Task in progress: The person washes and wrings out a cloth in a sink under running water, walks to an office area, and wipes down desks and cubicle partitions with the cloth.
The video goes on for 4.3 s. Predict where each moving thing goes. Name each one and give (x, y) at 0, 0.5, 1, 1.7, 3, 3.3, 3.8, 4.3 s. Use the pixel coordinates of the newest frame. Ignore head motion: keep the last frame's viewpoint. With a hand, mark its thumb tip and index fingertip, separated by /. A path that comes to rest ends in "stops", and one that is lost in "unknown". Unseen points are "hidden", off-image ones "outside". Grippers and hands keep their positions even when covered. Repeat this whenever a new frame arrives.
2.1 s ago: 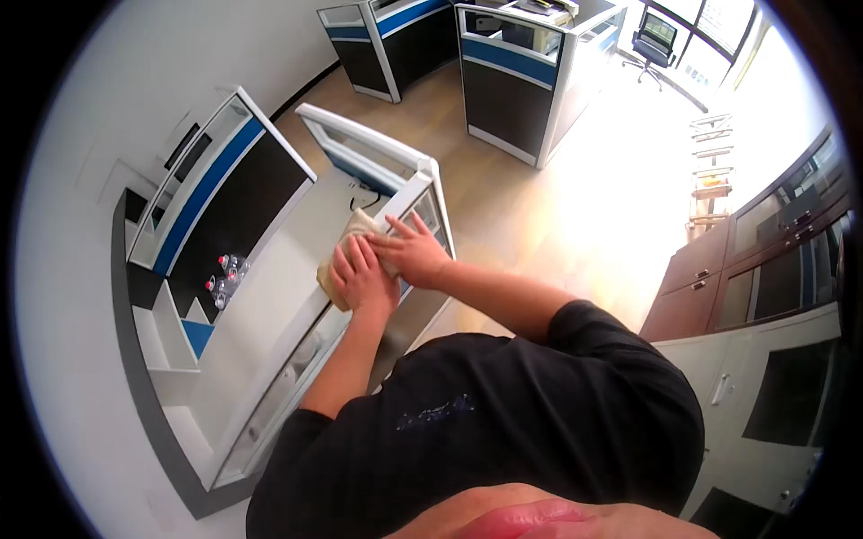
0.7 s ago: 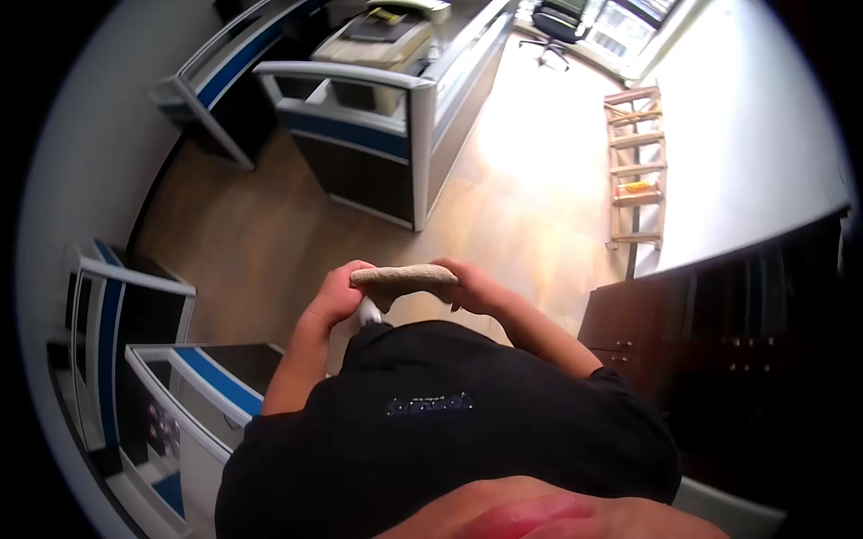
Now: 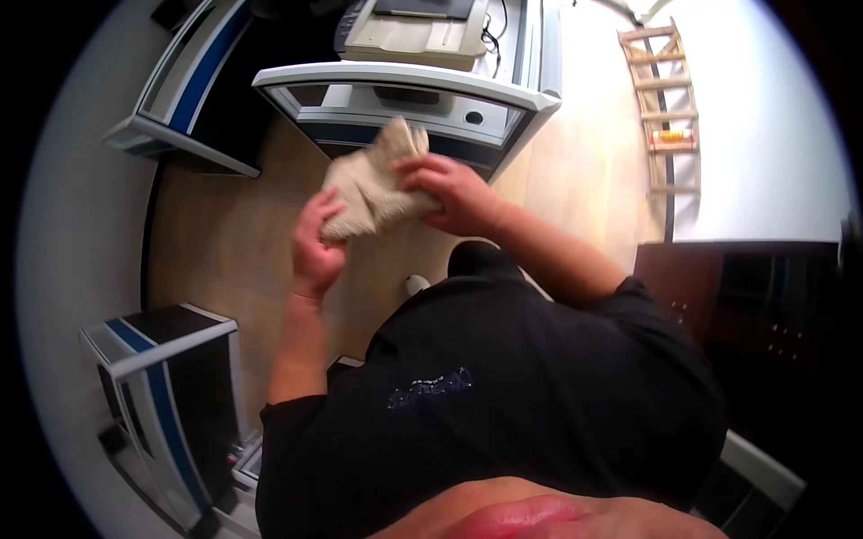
beige cloth: (378, 183) (359, 66) (322, 67) (263, 76) (494, 70) (522, 73) (523, 72) (522, 83)
left hand: (340, 227)/(341, 203) (325, 95)/(334, 64) (309, 80)/(325, 45) (252, 91)/(260, 58) (471, 95)/(496, 72) (499, 100)/(517, 77) (503, 109)/(523, 77) (526, 105)/(535, 74)
right hand: (427, 215)/(407, 190) (399, 105)/(381, 74) (335, 96)/(335, 48) (271, 88)/(271, 56) (483, 94)/(490, 77) (515, 92)/(525, 81) (518, 93)/(528, 79) (538, 110)/(525, 79)

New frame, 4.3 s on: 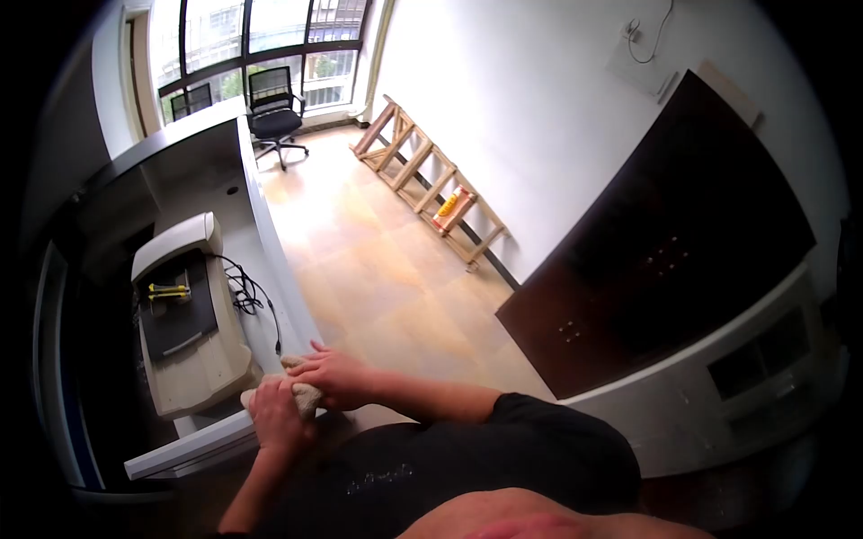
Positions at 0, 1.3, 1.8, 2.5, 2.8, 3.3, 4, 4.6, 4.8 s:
beige cloth: (291, 392) (298, 347) (300, 333) (271, 279) (260, 243) (246, 157) (240, 138) (249, 158) (246, 145)
left hand: (309, 409)/(293, 378) (326, 347)/(288, 322) (320, 334)/(283, 322) (285, 270)/(259, 268) (276, 239)/(248, 234) (258, 158)/(234, 152) (250, 144)/(237, 134) (259, 167)/(235, 159) (256, 155)/(232, 146)
right hand: (321, 400)/(291, 385) (323, 341)/(293, 342) (311, 321)/(287, 328) (290, 257)/(263, 267) (277, 226)/(253, 235) (250, 153)/(237, 153) (254, 141)/(239, 135) (252, 154)/(239, 155) (249, 141)/(239, 142)

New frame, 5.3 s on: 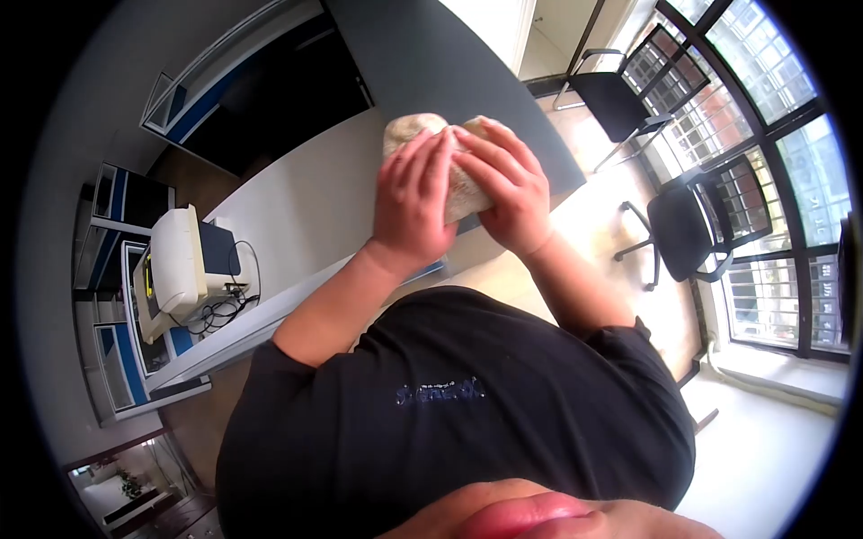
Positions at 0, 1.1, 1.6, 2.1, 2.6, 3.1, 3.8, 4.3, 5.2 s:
beige cloth: (445, 162) (473, 133) (464, 185) (534, 153) (514, 133) (483, 90) (480, 88) (476, 87) (497, 84)
left hand: (448, 196)/(450, 135) (485, 174)/(464, 127) (467, 234)/(443, 188) (559, 197)/(528, 160) (544, 171)/(507, 143) (525, 120)/(484, 96) (516, 109)/(497, 93) (507, 99)/(479, 92) (527, 90)/(497, 95)
right hand: (478, 183)/(459, 152) (492, 170)/(476, 132) (475, 227)/(460, 194) (566, 197)/(545, 162) (546, 161)/(518, 138) (524, 112)/(494, 92) (511, 92)/(492, 94) (502, 98)/(483, 96) (521, 81)/(497, 83)

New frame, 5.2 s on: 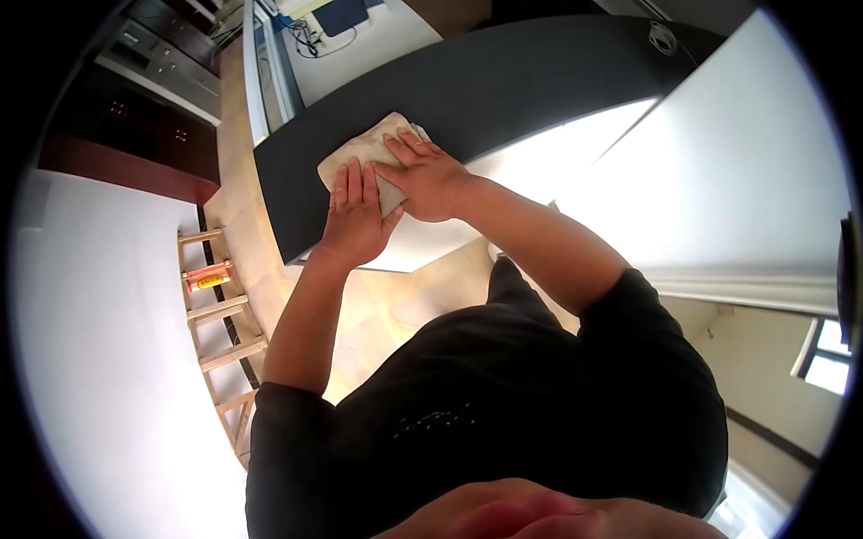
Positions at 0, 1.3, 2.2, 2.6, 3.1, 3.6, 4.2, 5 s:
beige cloth: (374, 160) (425, 239) (624, 118) (421, 207) (619, 132) (632, 66) (624, 57) (451, 170)
left hand: (396, 207)/(361, 165) (386, 289)/(369, 258) (286, 287)/(265, 272) (287, 286)/(268, 271) (286, 290)/(272, 275) (282, 283)/(265, 269) stops
right hand: (405, 196)/(378, 162) (451, 269)/(436, 224) (596, 116)/(609, 87) (370, 247)/(362, 201) (590, 136)/(597, 104) (607, 59)/(616, 42) (598, 47)/(604, 31) (444, 225)/(411, 187)

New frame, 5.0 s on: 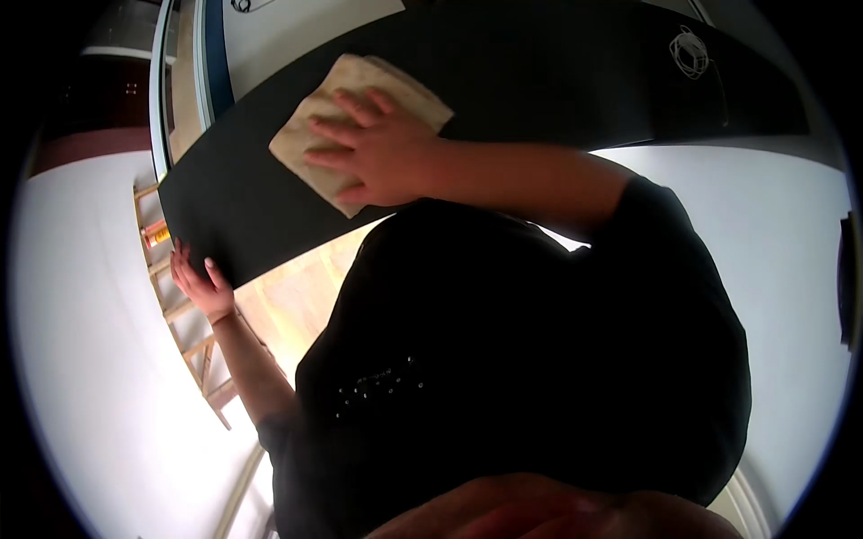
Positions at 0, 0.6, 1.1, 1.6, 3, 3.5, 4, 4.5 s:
beige cloth: (359, 132) (585, 25) (553, 33) (218, 209) (165, 82) (154, 48) outside outside
left hand: (206, 256)/(185, 241) (199, 256)/(180, 246) (208, 298)/(188, 284) (200, 351)/(193, 350) (173, 247)/(179, 251) (144, 99)/(147, 98) (143, 81)/(145, 85) (158, 45)/(161, 47)
right hand: (347, 196)/(312, 155) (553, 46)/(570, 2) (515, 30)/(544, 9) (227, 232)/(205, 193) (163, 85)/(169, 59) (164, 40)/(164, 23) outside outside

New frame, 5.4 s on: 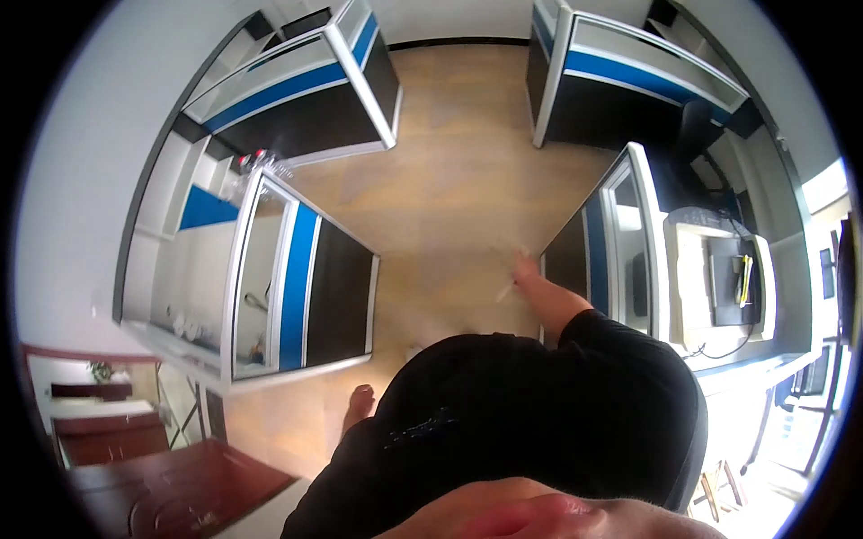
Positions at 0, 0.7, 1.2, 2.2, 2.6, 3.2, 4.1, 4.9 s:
beige cloth: (508, 267) (519, 217) (522, 128) (506, 38) (517, 12) outside outside (676, 3)
left hand: (375, 388)/(377, 389) (389, 176)/(388, 181) (359, 102)/(356, 106) (406, 38)/(406, 41) (426, 14)/(427, 18) outside outside (667, 3)/(672, 2)
right hand: (516, 249)/(517, 257) (518, 213)/(527, 220) (521, 125)/(524, 129) (508, 33)/(516, 39) (516, 11)/(524, 16) outside/(544, 2) outside (669, 5)/(674, 1)

